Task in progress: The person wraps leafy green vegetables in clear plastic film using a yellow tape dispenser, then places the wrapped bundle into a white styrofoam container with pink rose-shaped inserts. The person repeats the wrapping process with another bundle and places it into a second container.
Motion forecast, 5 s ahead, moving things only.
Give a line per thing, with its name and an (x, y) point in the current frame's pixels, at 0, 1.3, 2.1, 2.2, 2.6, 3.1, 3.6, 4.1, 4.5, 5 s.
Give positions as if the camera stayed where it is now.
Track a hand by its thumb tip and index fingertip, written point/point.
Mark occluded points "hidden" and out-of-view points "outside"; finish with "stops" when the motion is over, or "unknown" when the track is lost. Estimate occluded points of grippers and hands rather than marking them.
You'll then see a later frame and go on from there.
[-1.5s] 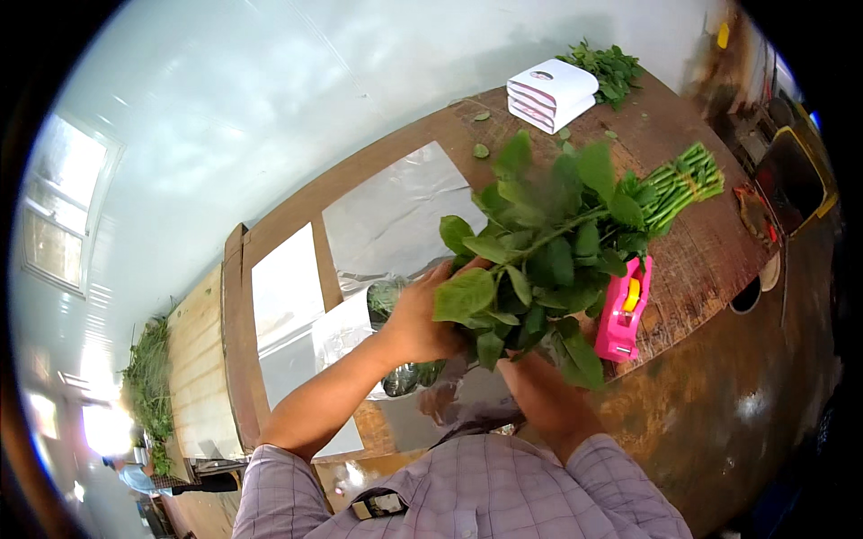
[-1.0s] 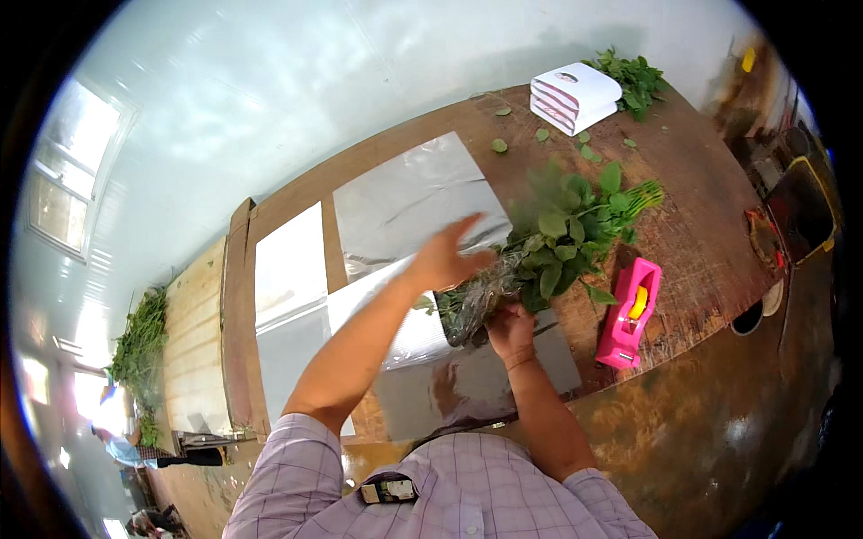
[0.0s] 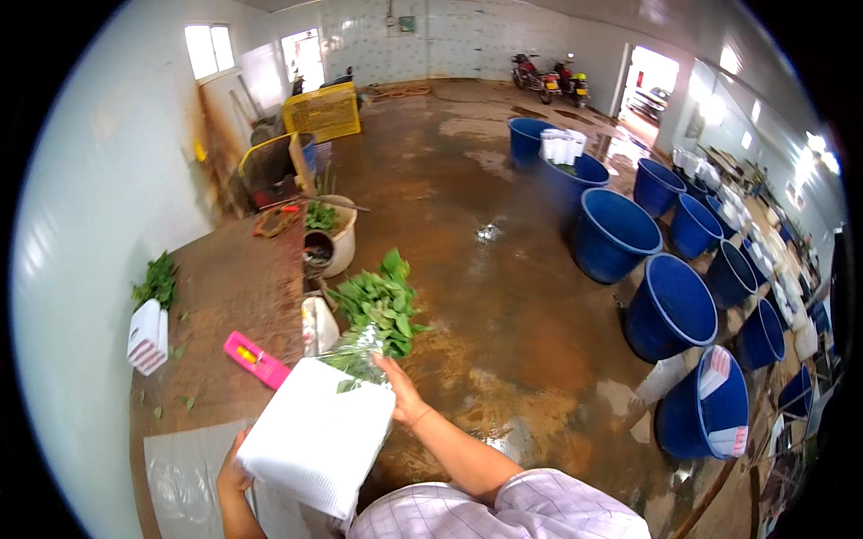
rose bouquet in white sleeve and clear film: (334, 402) (576, 302) (535, 188) (535, 178) (566, 156) (585, 161) (579, 178) (571, 181) stops
left hand: (241, 428)/(266, 422) (565, 243)/(562, 258) (532, 167)/(533, 174) (531, 157)/(534, 163) (553, 129)/(556, 137) (576, 138)/(578, 145) (574, 158)/(576, 165) (564, 160)/(566, 166) (561, 158)/(562, 165) (559, 153)/(557, 161)
right hand: (382, 356)/(369, 357) (605, 313)/(600, 316) (577, 197)/(573, 199) (578, 185)/(575, 188) (578, 154)/(576, 157) (584, 161)/(583, 163) (593, 161)/(592, 165) (581, 164)/(583, 172) (586, 167)/(586, 174) (587, 179)/(586, 183)

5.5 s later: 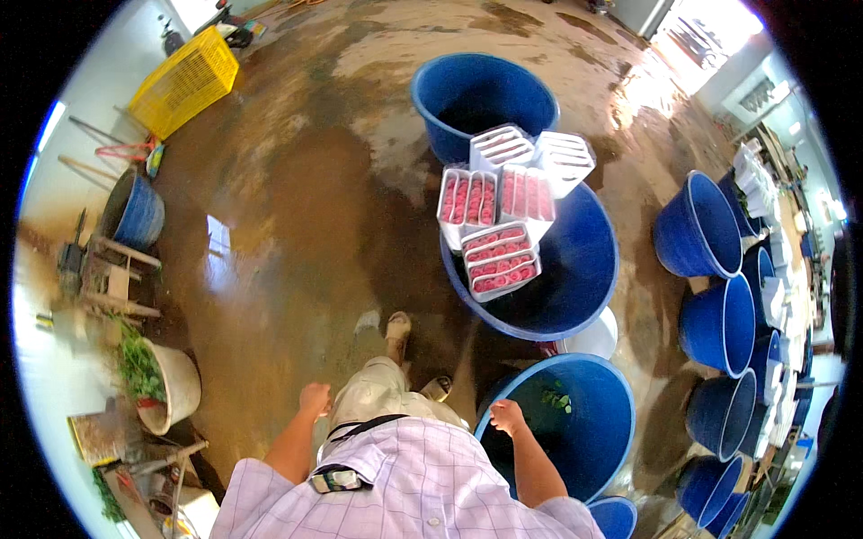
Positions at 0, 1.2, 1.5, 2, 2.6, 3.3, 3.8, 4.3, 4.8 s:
pink rose bouquet in white corrugated sleeve: hidden (119, 509) (119, 509) (119, 509) (119, 509) (119, 509) (122, 501) outside hidden
left hand: (328, 385)/(329, 392) outside/(233, 531) outside outside outside outside outside outside outside
right hand: (493, 406)/(491, 412) (228, 428)/(227, 430) (202, 487)/(203, 487) (187, 514)/(189, 515) (148, 527)/(147, 522) (143, 531)/(144, 524) (132, 506)/(130, 497) outside unknown

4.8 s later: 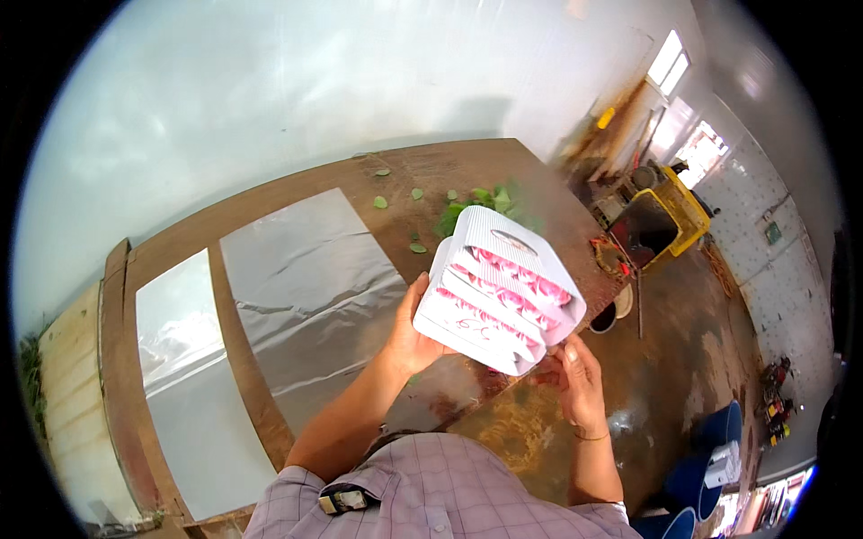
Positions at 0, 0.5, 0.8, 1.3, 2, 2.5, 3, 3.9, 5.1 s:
pink rose bouquet in white corrugated sleeve: (500, 286) (500, 277) (506, 282) (496, 294) (420, 303) (416, 299) (419, 315) (546, 304) (481, 284)
left hand: (420, 275)/(463, 281) (424, 280)/(461, 274) (431, 288)/(462, 278) (415, 292)/(425, 275) (388, 349)/(387, 313) (394, 352)/(385, 312) (397, 358)/(381, 324) (568, 233)/(545, 221) (470, 302)/(449, 241)
right hand: (573, 345)/(553, 328) (545, 290)/(528, 279) (557, 306)/(537, 291) (558, 299)/(527, 276) (498, 300)/(487, 288) (521, 261)/(519, 262) (509, 285)/(499, 287) (577, 328)/(541, 305) (572, 281)/(540, 270)

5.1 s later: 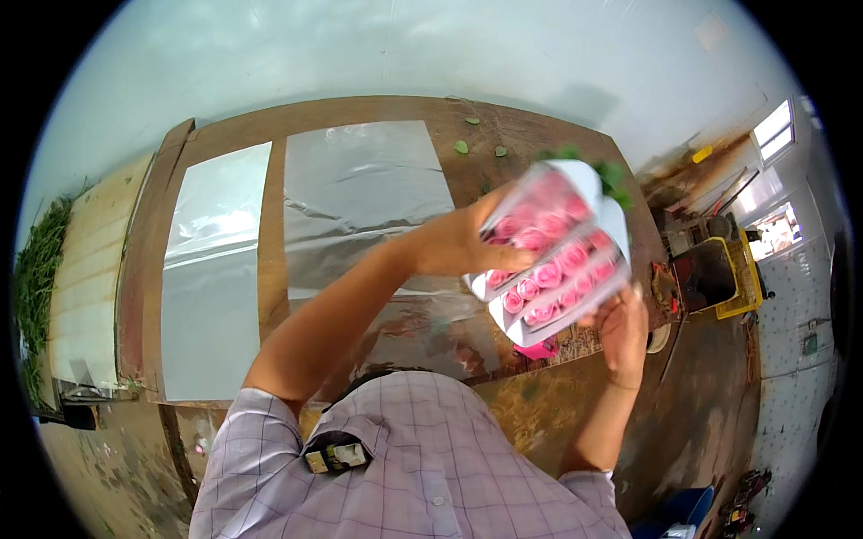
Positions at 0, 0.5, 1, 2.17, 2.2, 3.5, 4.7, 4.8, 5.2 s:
pink rose bouquet in white corrugated sleeve: (553, 249) (515, 241) (518, 248) (458, 266) (457, 264) (462, 262) (503, 239) (506, 243) (498, 246)
left hand: (537, 262)/(532, 197) (495, 261)/(488, 233) (487, 266)/(489, 239) (447, 278)/(435, 277) (461, 270)/(449, 268) (485, 253)/(481, 249) (486, 264)/(484, 268) (489, 268)/(486, 270) (469, 280)/(472, 282)
right hand: (638, 289)/(609, 266) (594, 256)/(586, 254) (575, 238)/(559, 236) (494, 274)/(491, 287) (494, 274)/(491, 287) (488, 281)/(491, 293) (570, 231)/(549, 220) (572, 234)/(553, 223) (570, 233)/(555, 230)

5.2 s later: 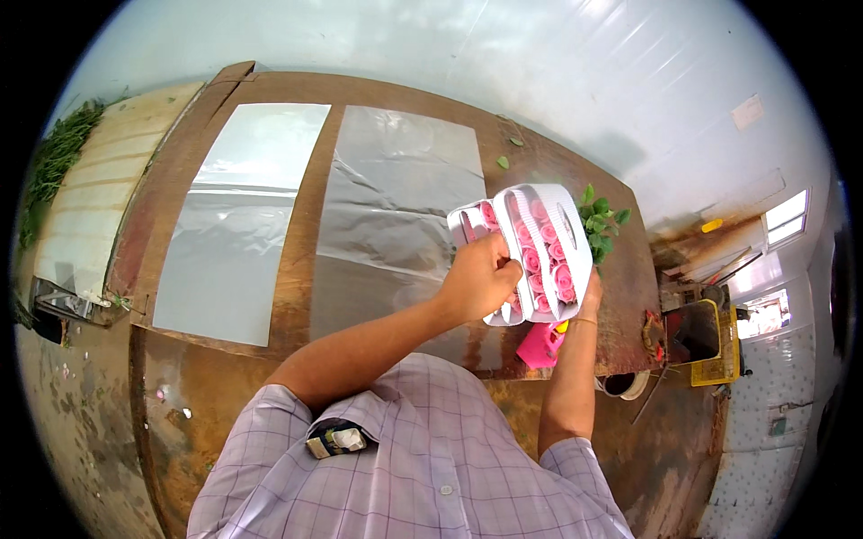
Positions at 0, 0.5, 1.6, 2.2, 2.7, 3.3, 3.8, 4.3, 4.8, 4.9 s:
pink rose bouquet in white corrugated sleeve: (529, 252) (508, 245) (425, 227) stops
clear plastic wrapping sheet: (398, 229) (398, 229) (398, 229) (398, 229) (398, 229) (372, 305) (389, 306) (351, 303) (357, 297) (359, 295)
left hand: (515, 265)/(515, 269) (455, 262)/(447, 259) (337, 216)/(340, 205) (348, 279)/(335, 269) (401, 339)/(402, 329) (428, 352)/(422, 346) (420, 354)/(418, 348) (432, 321)/(417, 315) (410, 333)/(410, 323) (412, 333)/(412, 323)
right hand: (588, 259)/(575, 254) (559, 274)/(551, 275) (530, 247)/(515, 244) (528, 246)/(517, 251) (462, 318)/(464, 310) (445, 347)/(448, 342) (440, 350)/(444, 344) (446, 334)/(446, 326) (453, 324)/(461, 324) (451, 326)/(458, 327)

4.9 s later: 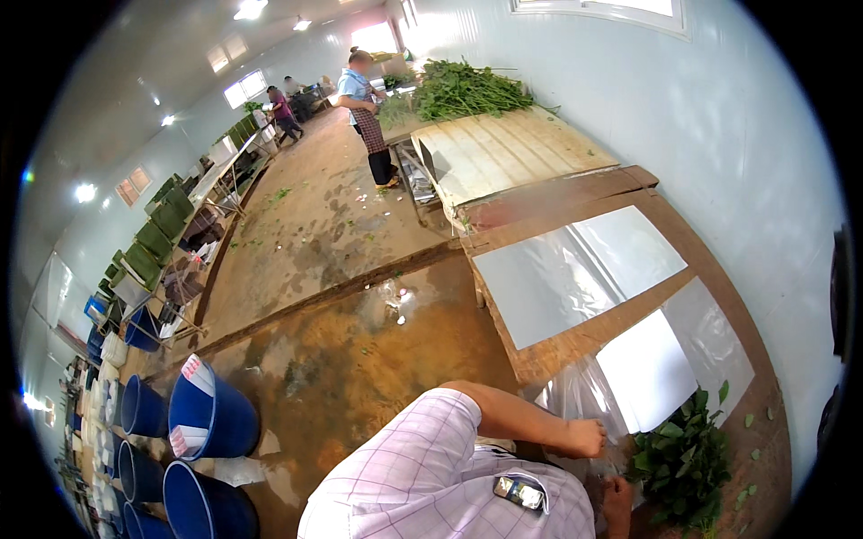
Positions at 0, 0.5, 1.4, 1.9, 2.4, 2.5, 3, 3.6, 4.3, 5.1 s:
clear plastic wrapping sheet: (587, 402) (613, 417) (620, 406) (636, 407) (642, 402) (640, 401) (636, 386) (648, 393) (650, 384) (652, 375)
left hand: (583, 455)/(590, 451) (570, 470)/(582, 466) (604, 468)/(604, 461) (635, 383)/(639, 365) (662, 379)/(663, 367) (661, 378)/(662, 368) (650, 370)/(647, 364) (656, 361)/(654, 355) (656, 370)/(655, 364) (589, 319)/(584, 321)
right hand: (602, 482)/(603, 489) (664, 440)/(663, 447) (687, 442)/(682, 452) (689, 444)/(688, 454) (700, 451)/(700, 459) (696, 443)/(699, 448) outside outside (657, 399)/(661, 411) (684, 379)/(683, 390)

